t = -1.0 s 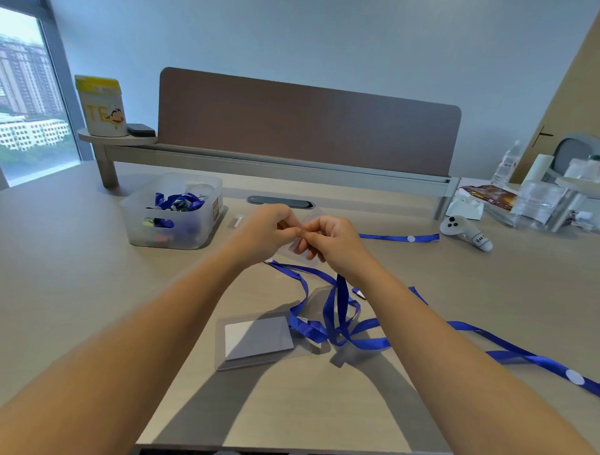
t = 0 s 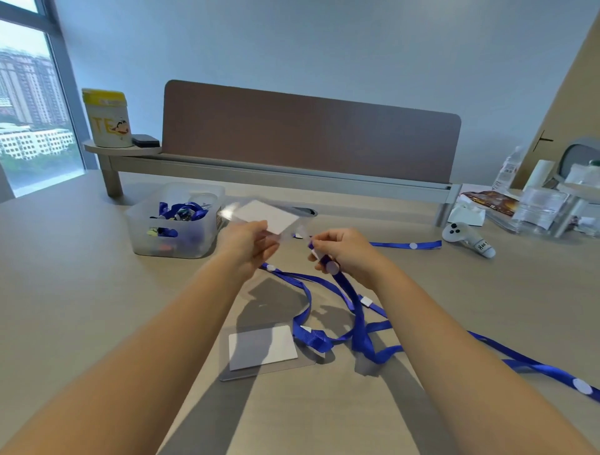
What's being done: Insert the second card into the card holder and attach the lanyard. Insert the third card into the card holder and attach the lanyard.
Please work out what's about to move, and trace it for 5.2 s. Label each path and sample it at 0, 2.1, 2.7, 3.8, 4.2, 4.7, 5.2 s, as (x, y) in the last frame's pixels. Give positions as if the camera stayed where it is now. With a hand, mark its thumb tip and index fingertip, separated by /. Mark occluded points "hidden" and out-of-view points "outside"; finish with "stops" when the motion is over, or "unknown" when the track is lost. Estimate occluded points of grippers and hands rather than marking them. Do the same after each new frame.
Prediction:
clear card holder with white card: (265, 218) (255, 243) (243, 248) stops
blue lanyard: (358, 314) (369, 258) (383, 257) stops
clear card holder with white card: (262, 347) (262, 347) (264, 346) (227, 259) (253, 297) (257, 275) (259, 295)
knotted blue lanyard: (305, 314) (305, 314) (310, 315) (280, 285) (305, 300) (298, 296) (291, 304)
left hand: (269, 224)/(272, 226) (248, 246)/(242, 249) (268, 330)/(255, 303) (204, 225)/(224, 224) (229, 298)/(235, 294) (260, 251)/(256, 255) (253, 266)/(259, 251)
right hand: (310, 243)/(301, 246) (401, 257)/(399, 255) (315, 271)/(312, 269) (278, 281)/(272, 287) (285, 254)/(283, 261) (277, 242)/(289, 257) (268, 246)/(263, 261)

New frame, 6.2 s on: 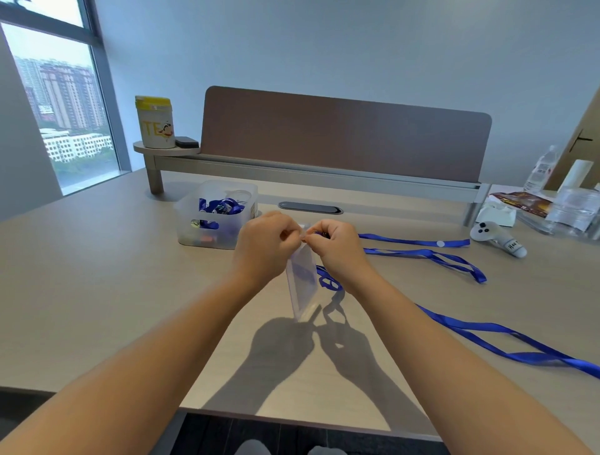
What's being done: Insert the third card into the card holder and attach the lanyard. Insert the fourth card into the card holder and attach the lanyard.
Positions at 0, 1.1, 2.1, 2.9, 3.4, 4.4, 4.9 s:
clear card holder with white card: (302, 280) (252, 220) (248, 230) (190, 244) (156, 217) (319, 256) (316, 264)
knotted blue lanyard: (328, 280) (317, 279) (327, 254) (263, 226) (221, 192) hidden hidden
blue lanyard: (504, 341) (504, 341) (504, 341) (504, 341) (513, 342) (532, 346) (525, 346)
left hand: (296, 222)/(294, 227) (244, 218)/(243, 214) (243, 231)/(242, 229) (187, 221)/(189, 219) (149, 194)/(155, 194) (324, 255)/(328, 243) (329, 264)/(339, 245)
right hand: (302, 231)/(297, 242) (301, 224)/(298, 231) (296, 264)/(297, 252) (262, 203)/(264, 200) (222, 173)/(222, 171) (390, 291)/(390, 292) (382, 296)/(387, 299)

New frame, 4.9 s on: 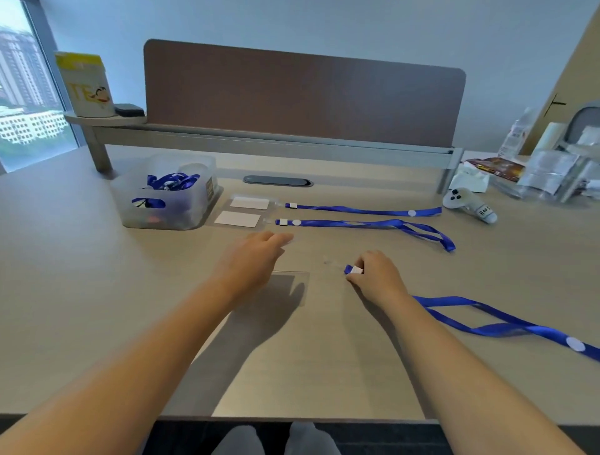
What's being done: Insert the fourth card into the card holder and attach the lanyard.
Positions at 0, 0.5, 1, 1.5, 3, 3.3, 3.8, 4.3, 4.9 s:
clear card holder with white card: (268, 242) (266, 251) (280, 254) (275, 250) (266, 251) (265, 246) (261, 218) (242, 194) (224, 175)
blue lanyard: (487, 317) (451, 317) (368, 314) (355, 318) (350, 313) (348, 311) (349, 308) (355, 315) (404, 305)
left hand: (283, 241)/(295, 219) (269, 213)/(275, 200) (268, 212)/(275, 200) (268, 207)/(266, 185) (271, 216)/(273, 220) (270, 208)/(269, 211) (248, 203)/(249, 243) (244, 203)/(246, 202) (231, 181)/(233, 183)
right hand: (347, 271)/(353, 274) (319, 219)/(316, 230) (298, 219)/(296, 234) (290, 208)/(283, 220) (270, 224)/(264, 230) (268, 215)/(261, 222) (270, 204)/(269, 210) (293, 220)/(285, 221) (332, 200)/(303, 196)

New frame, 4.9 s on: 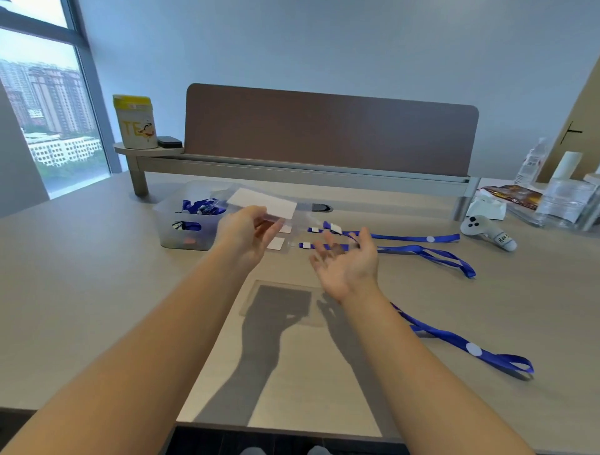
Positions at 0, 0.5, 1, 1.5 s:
clear card holder with white card: (263, 204) (244, 250) (250, 257) (253, 265)
blue lanyard: (427, 329) (393, 253) (403, 271) (391, 264)
left hand: (268, 209)/(271, 211) (247, 256)/(246, 254) (251, 263)/(247, 266) (254, 267)/(244, 270)
right hand: (358, 227)/(331, 223) (421, 249)/(418, 250) (430, 271)/(423, 269) (415, 271)/(422, 272)

